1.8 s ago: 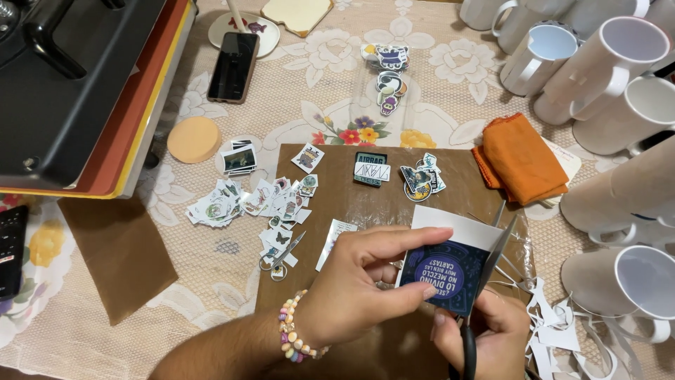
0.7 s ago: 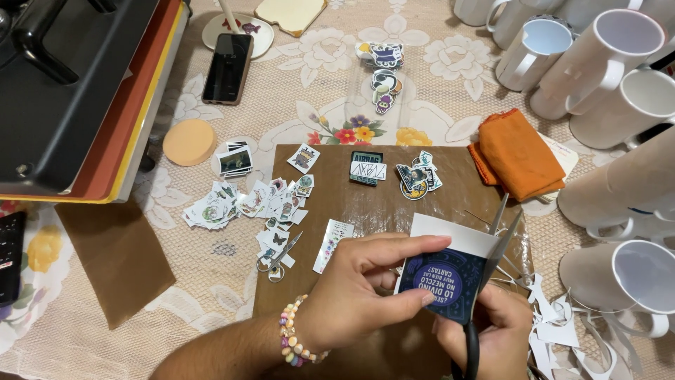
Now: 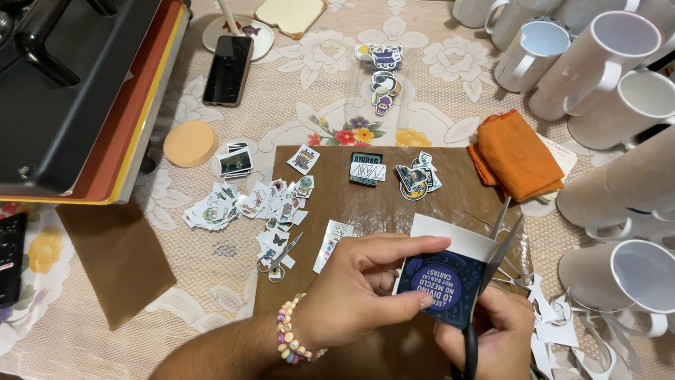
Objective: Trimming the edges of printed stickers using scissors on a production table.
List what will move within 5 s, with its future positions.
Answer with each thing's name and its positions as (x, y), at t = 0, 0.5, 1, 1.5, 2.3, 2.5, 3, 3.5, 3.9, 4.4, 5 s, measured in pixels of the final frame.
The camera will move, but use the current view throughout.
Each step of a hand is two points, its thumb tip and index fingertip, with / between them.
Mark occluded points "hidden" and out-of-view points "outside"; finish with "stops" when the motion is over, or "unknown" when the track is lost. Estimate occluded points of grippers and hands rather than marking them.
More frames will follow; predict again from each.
dark blue and purple printed sticker: (444, 279) (439, 279) (426, 282) (416, 277) (435, 228) (433, 233) (432, 235) (426, 240) stops
black-handled scissors: (474, 306) (476, 306) (476, 313) (465, 325) (463, 290) (462, 293) (461, 289) (458, 289) (455, 285) stops
left hand: (429, 301)/(445, 248) (424, 297)/(449, 246) (402, 291)/(437, 271) (396, 289)/(426, 288) (441, 256)/(442, 219) (445, 256)/(439, 221) (443, 260)/(440, 224) (457, 263)/(459, 246) (453, 258)/(452, 240) stops
right hand: (441, 314)/(439, 293) (444, 320)/(458, 333) (446, 338)/(469, 352) (441, 357)/(466, 366) (428, 311)/(444, 322) (425, 312)/(443, 325) (423, 305)/(442, 315) (422, 304)/(435, 306) (418, 300)/(436, 307) (419, 298)/(431, 299) (421, 294)/(435, 298)

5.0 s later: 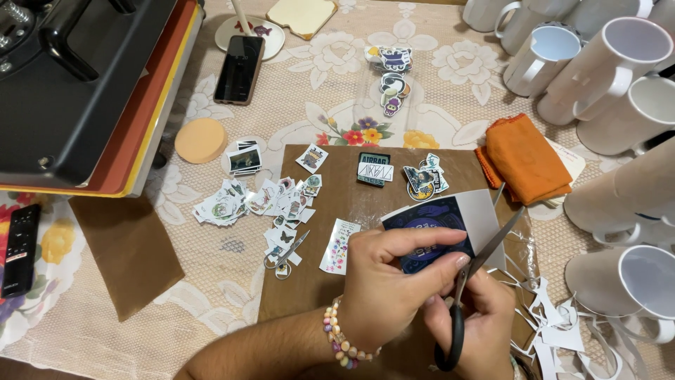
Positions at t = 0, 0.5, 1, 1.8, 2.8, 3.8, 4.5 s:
dark blue and purple printed sticker: (433, 235) (442, 236) (440, 231) (440, 232) (440, 234) (452, 261) (453, 266)
black-handled scissors: (462, 281) (466, 291) (464, 294) (463, 295) (463, 298) (477, 301) (478, 301)
left hand: (462, 254)/(463, 239) (462, 261)/(464, 255) (458, 263)/(463, 249) (455, 265)/(462, 256) (457, 266)/(461, 257) (452, 265)/(464, 240) (453, 273)/(465, 248)
right hand: (427, 292)/(441, 296) (435, 310)/(453, 319) (434, 314)/(449, 319) (432, 316)/(447, 321) (432, 315)/(448, 326) (441, 321)/(456, 329) (444, 317)/(450, 320)

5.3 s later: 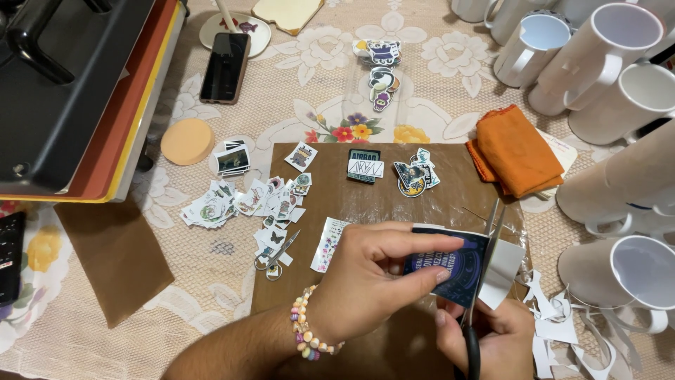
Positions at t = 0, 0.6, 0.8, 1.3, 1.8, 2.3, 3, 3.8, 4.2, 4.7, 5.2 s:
dark blue and purple printed sticker: (445, 264) (431, 240) (437, 243) (451, 275) (455, 284) (456, 285) (454, 285) (456, 289) (450, 289) (434, 288) (418, 297)
black-handled scissors: (474, 296) (468, 317) (482, 325) (487, 294) (490, 297) (491, 297) (490, 298) (493, 297) (491, 301) (482, 310) (467, 325)
left hand: (445, 271)/(457, 245) (434, 246)/(444, 220) (438, 249)/(449, 222) (453, 285)/(467, 255) (454, 295)/(467, 265) (454, 296)/(469, 266) (451, 296)/(468, 268) (457, 301)/(471, 271) (450, 302)/(468, 275) (429, 294)/(456, 282) (411, 302)/(430, 307)
right hand: (437, 314)/(442, 313) (439, 358)/(437, 279) (448, 360)/(449, 281) (448, 316)/(448, 285) (446, 314)/(449, 281) (449, 314)/(450, 281) (449, 315)/(451, 283) (449, 316)/(456, 280) (458, 323)/(462, 314) (455, 341)/(473, 350) (455, 365)/(482, 372)

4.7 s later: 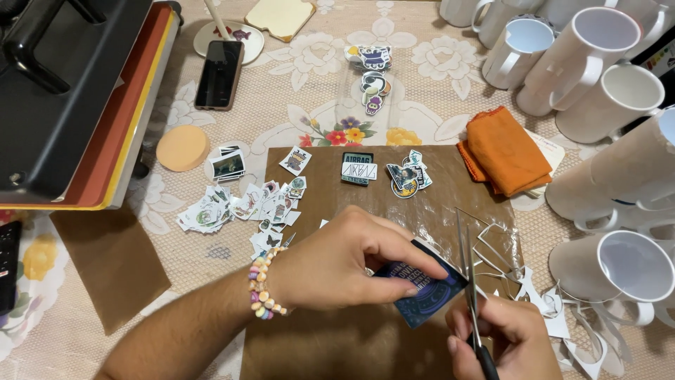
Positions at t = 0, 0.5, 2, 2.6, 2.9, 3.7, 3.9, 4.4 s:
dark blue and purple printed sticker: (423, 284) (408, 294) (430, 256) stops
black-handled scissors: (472, 306) (459, 322) (462, 308) stops
left hand: (419, 290)/(444, 277) (401, 298)/(419, 303) (431, 270)/(435, 239) stops
right hand: (447, 338)/(465, 345) (448, 361)/(475, 368) (427, 329)/(447, 335) (427, 328)/(449, 339) stops

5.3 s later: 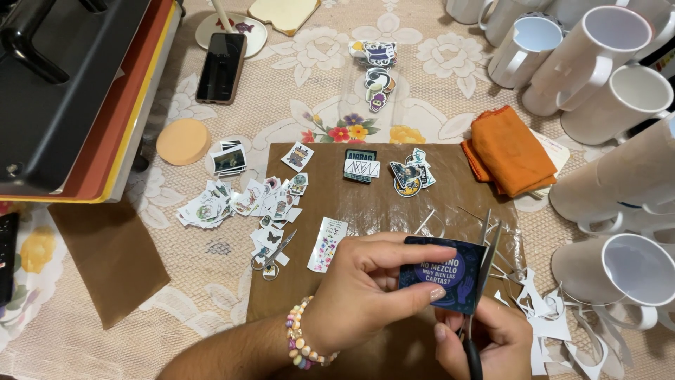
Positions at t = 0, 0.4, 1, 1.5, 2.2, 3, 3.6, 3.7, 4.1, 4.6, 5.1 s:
dark blue and purple printed sticker: (441, 274) (442, 274) (441, 275) (442, 283) (446, 293) (440, 295) (419, 300) (413, 305) (408, 308) (408, 303) (324, 217)
black-handled scissors: (472, 305) (474, 304) (473, 304) (475, 303) (480, 304) (481, 307) (470, 321) (465, 326) (461, 337) (469, 337) (456, 277)
left hand: (437, 291)/(449, 255) (438, 291)/(450, 255) (440, 296)/(450, 259) (441, 302)/(452, 264) (445, 313)/(456, 274) (437, 312)/(453, 278) (410, 313)/(439, 293) (405, 317)/(437, 297) (396, 322)/(427, 307) (396, 315)/(428, 301) (325, 235)/(326, 224)
right hand: (435, 324)/(447, 334) (436, 323)/(441, 320) (437, 325)/(445, 326) (442, 324)/(438, 295) (440, 315)/(442, 294) (452, 325)/(459, 326) (448, 355)/(474, 370) (450, 365)/(476, 377) outside (449, 369)/(480, 378) (427, 298)/(439, 301)

